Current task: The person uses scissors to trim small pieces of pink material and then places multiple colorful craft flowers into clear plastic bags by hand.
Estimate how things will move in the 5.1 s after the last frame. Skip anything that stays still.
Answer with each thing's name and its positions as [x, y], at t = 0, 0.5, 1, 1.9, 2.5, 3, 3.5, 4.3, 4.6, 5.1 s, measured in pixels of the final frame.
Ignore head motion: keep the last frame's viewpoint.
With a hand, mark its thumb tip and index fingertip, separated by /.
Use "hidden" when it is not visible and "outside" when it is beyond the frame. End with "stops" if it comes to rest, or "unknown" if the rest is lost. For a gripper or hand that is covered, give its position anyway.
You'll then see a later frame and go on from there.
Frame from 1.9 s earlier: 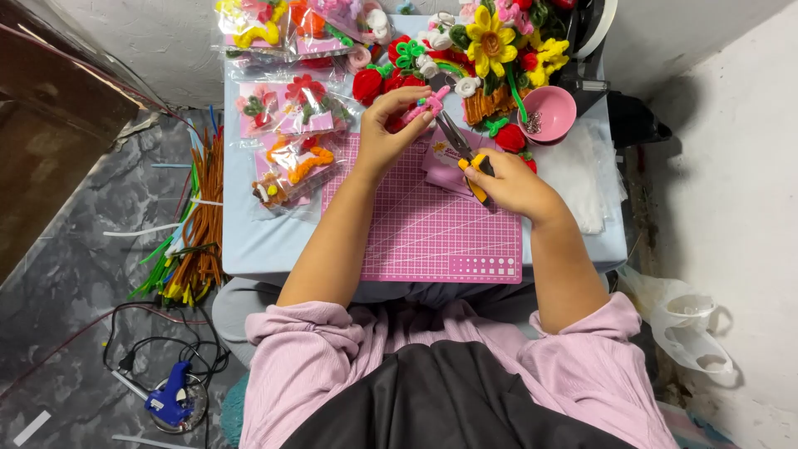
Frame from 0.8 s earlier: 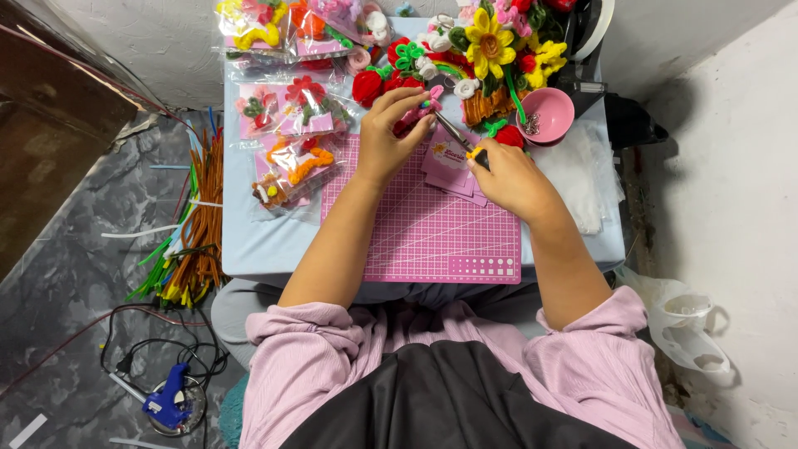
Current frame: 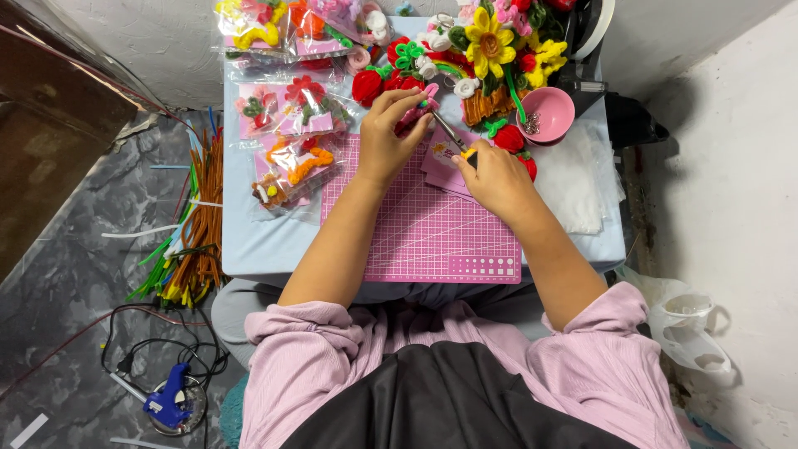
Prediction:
pliers with orange and black handles: [465, 150] [492, 107] [491, 109] [490, 110] [486, 111] [454, 151] stops
pink pipe-cleaner craft with green and blue trim: [419, 105] [428, 113] [441, 128] [441, 129] [439, 125] [413, 91] stops
left hand: [431, 114]/[427, 92] [421, 107]/[425, 94] [442, 119]/[437, 110] [442, 120]/[442, 106] [439, 122]/[452, 106] [412, 99]/[417, 74] [419, 106]/[421, 76] stops
right hand: [459, 159]/[473, 156] [469, 122]/[478, 114] [453, 126]/[474, 112] [455, 125]/[472, 111] [452, 132]/[470, 112] [446, 161]/[439, 162] [445, 162]/[443, 166] [448, 159]/[459, 167] [447, 162]/[448, 168] [449, 154]/[457, 143]

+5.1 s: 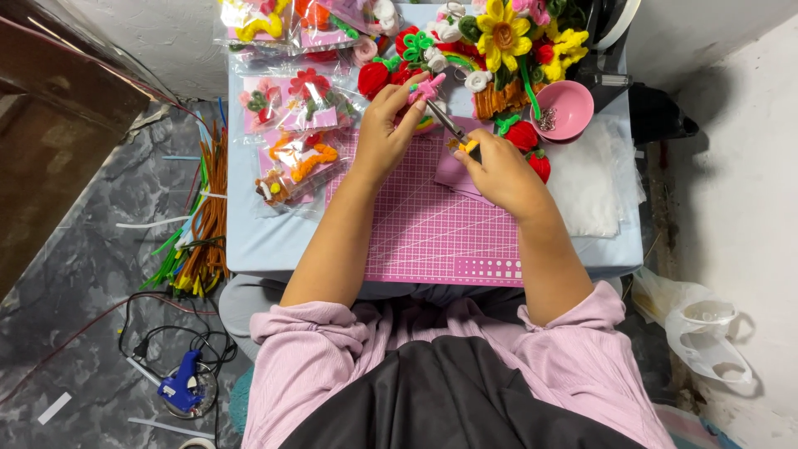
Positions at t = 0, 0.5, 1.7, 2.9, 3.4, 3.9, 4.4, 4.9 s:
pliers with orange and black handles: [465, 143] [455, 145] [452, 151] [479, 144] [477, 144] [476, 144] [496, 87] [493, 96]
pink pipe-cleaner craft with green and blue trim: [423, 91] [425, 87] [429, 88] [431, 98] [432, 97] [432, 95] [433, 103] [437, 119]
left hand: [422, 101]/[427, 74] [418, 98]/[433, 79] [419, 95]/[436, 83] [432, 109]/[435, 79] [433, 110]/[434, 79] [430, 107]/[432, 77] [422, 107]/[435, 102] [438, 108]/[441, 93]
right hand: [456, 152]/[466, 140] [442, 152]/[450, 156] [440, 159]/[436, 171] [477, 157]/[492, 154] [474, 158]/[490, 158] [471, 157]/[486, 158] [457, 108]/[470, 88] [453, 110]/[470, 102]

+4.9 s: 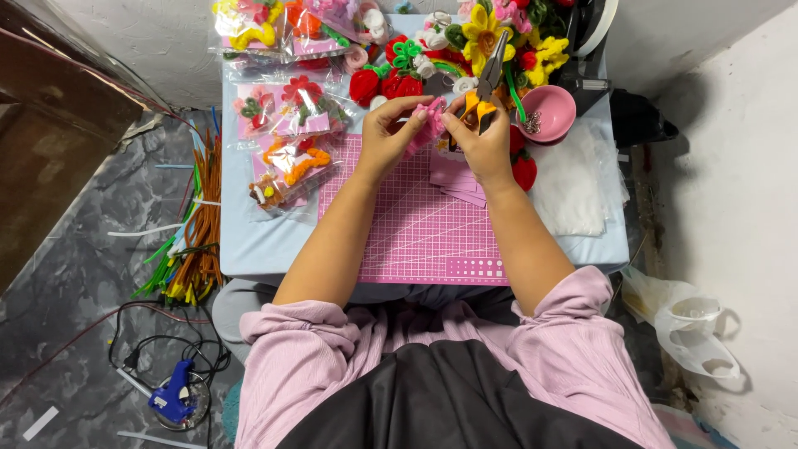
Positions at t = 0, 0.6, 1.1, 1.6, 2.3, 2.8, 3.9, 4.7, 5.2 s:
pliers with orange and black handles: [481, 100] [479, 100] [484, 99] [480, 101] [485, 99] [489, 99] [456, 144] [456, 149] [471, 156]
pink pipe-cleaner craft with green and blue trim: [428, 122] [434, 121] [434, 121] [433, 122] [433, 123] [437, 121] [407, 88] [415, 95] [421, 113]
left hand: [429, 112]/[431, 98] [431, 112]/[430, 96] [407, 99]/[429, 88] [434, 115]/[431, 99] [430, 117]/[429, 98] [433, 126]/[431, 99] [396, 97]/[399, 78] [407, 98]/[415, 91] [421, 108]/[425, 98]
right hand: [443, 113]/[459, 106] [438, 116]/[461, 103] [445, 115]/[464, 99] [441, 121]/[458, 104] [443, 113]/[461, 103] [451, 111]/[467, 101] [451, 155]/[442, 151] [451, 162]/[434, 161] [465, 169]/[461, 184]

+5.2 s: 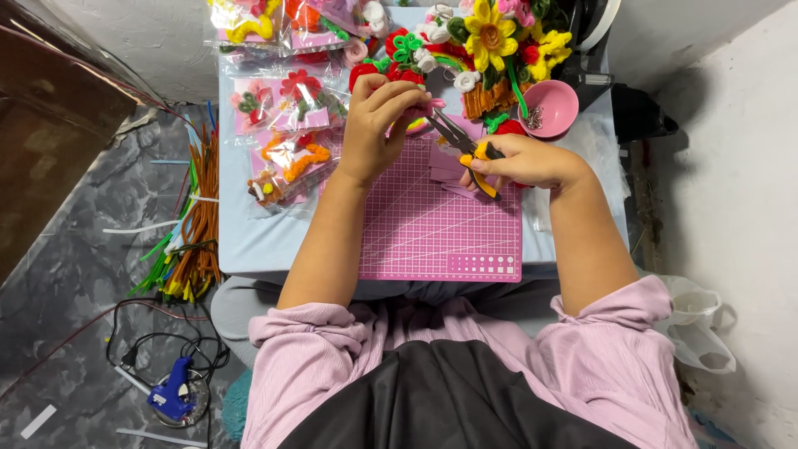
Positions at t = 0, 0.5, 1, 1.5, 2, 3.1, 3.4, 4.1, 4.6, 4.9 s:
pliers with orange and black handles: [473, 153] [475, 155] [475, 154] [474, 154] [481, 158] [477, 162] [479, 162] [488, 92] [482, 100] [489, 98]
pink pipe-cleaner craft with green and blue trim: [423, 110] [421, 113] [421, 114] [421, 117] [427, 123] [427, 128] [427, 128] [435, 113] [433, 115] [430, 118]
left hand: [423, 105]/[426, 95] [421, 105]/[427, 100] [423, 107]/[428, 99] [425, 111]/[430, 97] [423, 117]/[434, 108] [427, 120]/[436, 117] [428, 120]/[436, 118] [431, 111]/[438, 92] [436, 116]/[432, 99] [423, 98]/[427, 89]
right hand: [467, 166]/[462, 182] [470, 164]/[469, 172] [469, 166]/[477, 176] [470, 165]/[475, 173] [475, 170]/[479, 184] [474, 171]/[472, 182] [474, 172]/[472, 183] [446, 123]/[461, 99] [434, 122]/[455, 106] [449, 116]/[463, 104]

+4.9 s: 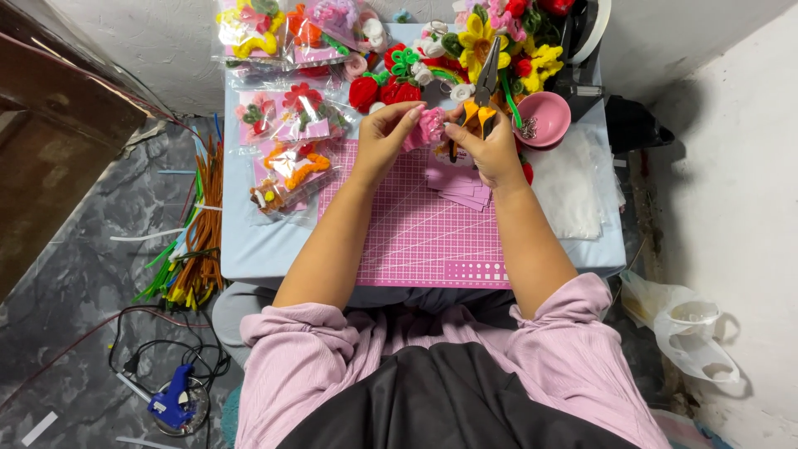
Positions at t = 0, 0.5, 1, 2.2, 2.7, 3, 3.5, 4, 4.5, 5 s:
pliers with orange and black handles: [479, 106] [469, 113] [484, 108] [558, 24] [540, 54] stops
pink pipe-cleaner craft with green and blue trim: [426, 127] [423, 141] [425, 124] [415, 114] [410, 112] [418, 124] [422, 130] [420, 124] [443, 106] [435, 120]
left hand: [420, 108]/[424, 100] [409, 106]/[430, 128] [435, 125]/[433, 105] [426, 122]/[406, 101] [413, 110]/[402, 96] [429, 128]/[399, 92] [436, 149]/[423, 120] [429, 137]/[419, 111] [388, 96]/[390, 108] [429, 126]/[417, 106]
right hand: [446, 125]/[458, 114] [436, 132]/[453, 119] [438, 122]/[457, 110] [540, 33]/[562, 1] [537, 19]/outside [414, 117]/[413, 108] [433, 111]/[437, 119] [437, 109]/[438, 115] [480, 92]/[470, 105] [457, 98]/[457, 115]

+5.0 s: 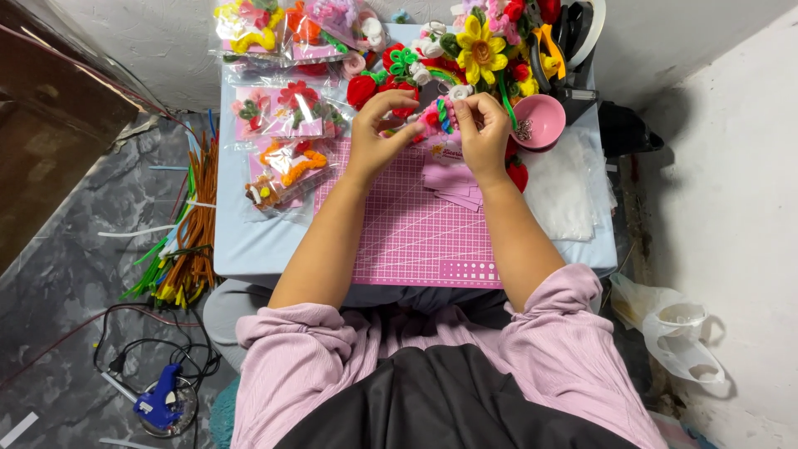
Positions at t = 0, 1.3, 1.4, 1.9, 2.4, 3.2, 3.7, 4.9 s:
pink pipe-cleaner craft with green and blue trim: [435, 118] [426, 116] [427, 115] [432, 122] [415, 98] [414, 98] [401, 93] [412, 97]
left hand: [429, 124]/[418, 103] [433, 136]/[423, 108] [435, 136]/[424, 109] [431, 139]/[425, 118] [424, 119]/[413, 103] [426, 122]/[414, 103] [412, 109]/[400, 101] [419, 115]/[412, 97]
right hand: [458, 97]/[457, 114] [445, 105]/[444, 107] [451, 100]/[448, 106] [429, 115]/[436, 105] [449, 103]/[451, 94] [411, 138]/[426, 122] [415, 138]/[422, 139] [427, 115]/[426, 117]

